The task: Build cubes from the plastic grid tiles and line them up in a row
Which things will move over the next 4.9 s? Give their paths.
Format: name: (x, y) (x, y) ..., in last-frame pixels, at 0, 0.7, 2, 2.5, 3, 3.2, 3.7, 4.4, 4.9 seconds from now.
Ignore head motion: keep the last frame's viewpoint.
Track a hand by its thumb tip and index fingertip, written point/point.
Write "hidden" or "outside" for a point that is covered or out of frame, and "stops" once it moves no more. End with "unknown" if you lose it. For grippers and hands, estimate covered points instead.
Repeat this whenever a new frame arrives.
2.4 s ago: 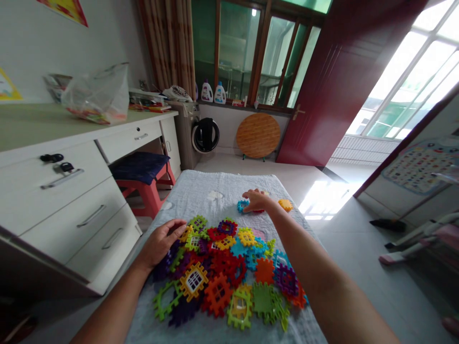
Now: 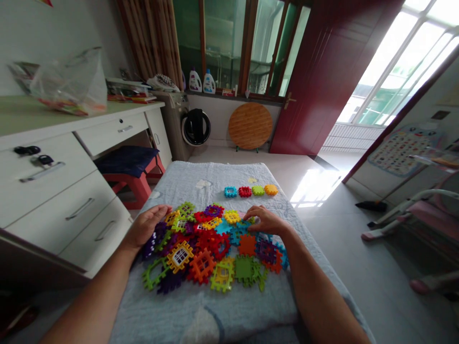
light blue open frame tile: (245, 226) (257, 210) hidden (259, 214) stops
yellow grid tile: (232, 217) (232, 217) (248, 213) (246, 214) stops
yellow window tile: hidden hidden (232, 218) (228, 216) (251, 205) (247, 215) stops
right hand: (248, 229)/(244, 222) (251, 214)/(250, 207) (245, 217)/(242, 214) (222, 223)/(218, 224) (256, 199)/(251, 200) (251, 206)/(247, 207) (247, 221)/(243, 208) stops

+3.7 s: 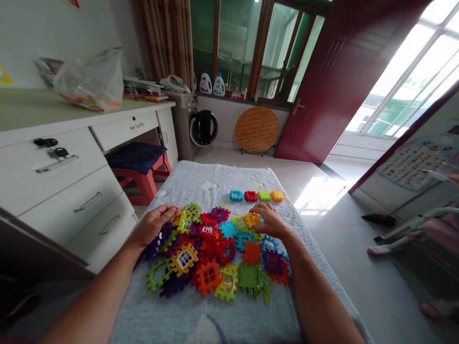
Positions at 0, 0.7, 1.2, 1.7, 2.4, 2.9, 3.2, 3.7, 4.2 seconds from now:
yellow grid tile: (252, 222) (252, 222) (252, 222) (252, 222) (252, 222) (251, 220) (252, 220) (279, 195) (277, 194)
yellow window tile: (252, 219) (251, 219) (252, 219) (252, 218) (252, 219) (251, 218) (252, 219) (279, 194) (277, 193)
right hand: (253, 227)/(249, 214) (253, 228)/(247, 214) (252, 227)/(247, 211) (251, 226)/(247, 211) (251, 227)/(247, 210) (252, 227)/(247, 211) (251, 228)/(246, 211) (280, 201)/(277, 188) (280, 200)/(274, 189)

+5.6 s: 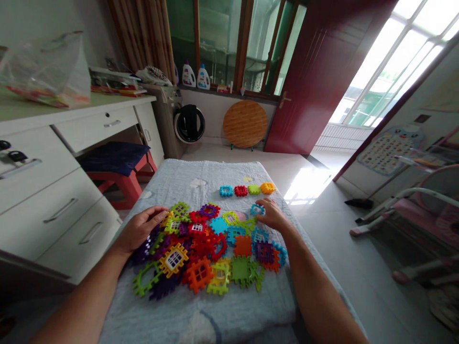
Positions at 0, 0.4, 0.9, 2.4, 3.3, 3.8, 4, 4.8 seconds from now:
light blue open frame tile: (257, 210) (258, 210) (258, 210) (261, 206) (257, 206) (225, 190) (226, 190) hidden
light blue window tile: (260, 235) (260, 234) hidden (262, 203) (257, 204) (225, 187) stops
right hand: (257, 216)/(254, 205) (261, 230)/(262, 228) unknown

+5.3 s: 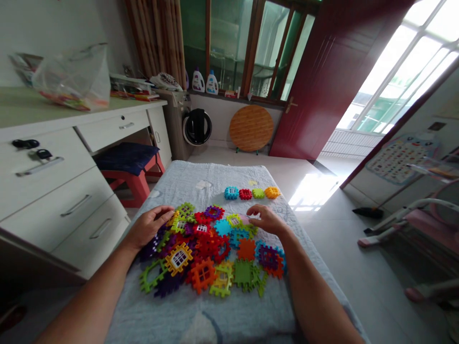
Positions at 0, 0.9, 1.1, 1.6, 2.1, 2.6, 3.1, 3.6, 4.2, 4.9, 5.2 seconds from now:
lime green window tile: (235, 221) (246, 214) (252, 206) (250, 217) (251, 216) stops
lime green frame tile: hidden hidden hidden hidden hidden (244, 229) (248, 229) (248, 231) (264, 214) (267, 211) (255, 211)
solid orange tile: (246, 249) (246, 249) (246, 249) (246, 249) (243, 240) (242, 217) (239, 223) stops
light blue tile with white window: (239, 237) (239, 237) (239, 237) (239, 237) (239, 235) (241, 212) (232, 226) stops
right hand: (252, 221)/(247, 217) (247, 213)/(250, 211) (255, 209)/(255, 209) (250, 228)/(249, 224) (242, 238)/(241, 228) (240, 219)/(242, 215) (250, 242)/(246, 228) (248, 242)/(242, 234) (267, 209)/(264, 208) (264, 217)/(262, 206) (254, 218)/(252, 208)

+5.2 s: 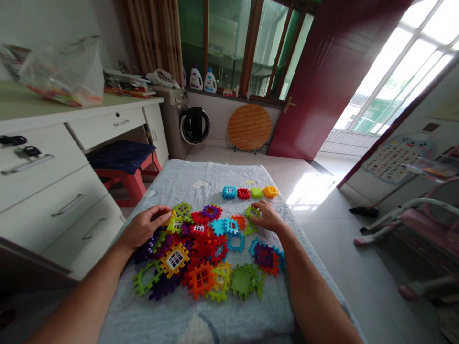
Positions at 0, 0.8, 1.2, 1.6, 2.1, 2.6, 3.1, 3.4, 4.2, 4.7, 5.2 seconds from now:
lime green window tile: (252, 214) (251, 212) (255, 191) (255, 192) (253, 193) hidden hidden hidden hidden hidden hidden
lime green frame tile: (253, 211) (252, 211) (255, 190) stops
light blue tile with white window: (230, 226) (230, 226) (230, 226) (230, 226) (230, 226) (230, 226) (230, 226) (230, 226) (230, 226) (230, 226) (237, 217)
purple grid tile: (264, 256) (264, 256) (264, 256) (264, 256) (264, 256) (264, 256) (264, 256) (263, 245) (263, 217) stops
right hand: (252, 218)/(251, 208) (252, 216)/(252, 206) (260, 196)/(254, 186) (260, 197)/(254, 185) (259, 199)/(252, 190) (260, 196)/(255, 181) (265, 264)/(260, 243) (264, 256)/(257, 241) (265, 209)/(261, 215) (242, 228)/(240, 218) (237, 226)/(234, 211)

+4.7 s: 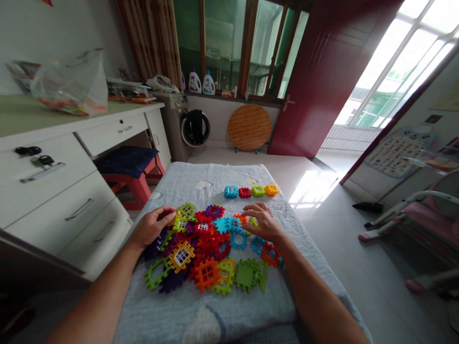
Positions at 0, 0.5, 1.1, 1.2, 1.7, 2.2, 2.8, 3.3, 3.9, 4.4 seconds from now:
light blue tile with white window: (233, 225) (238, 215) (232, 219) (231, 220) (225, 223) (225, 223) (225, 223) (225, 223) (227, 220) (229, 225)
solid light blue tile: (222, 225) (222, 225) (224, 225) (224, 225) (231, 199) (230, 190) stops
right hand: (243, 225)/(242, 216) (239, 224)/(236, 209) (229, 234)/(219, 217) (229, 234)/(217, 217) (233, 209)/(227, 194) (234, 195)/(229, 184) (232, 197)/(228, 182) (230, 229)/(224, 219) (229, 219)/(223, 212) (226, 219)/(221, 212)

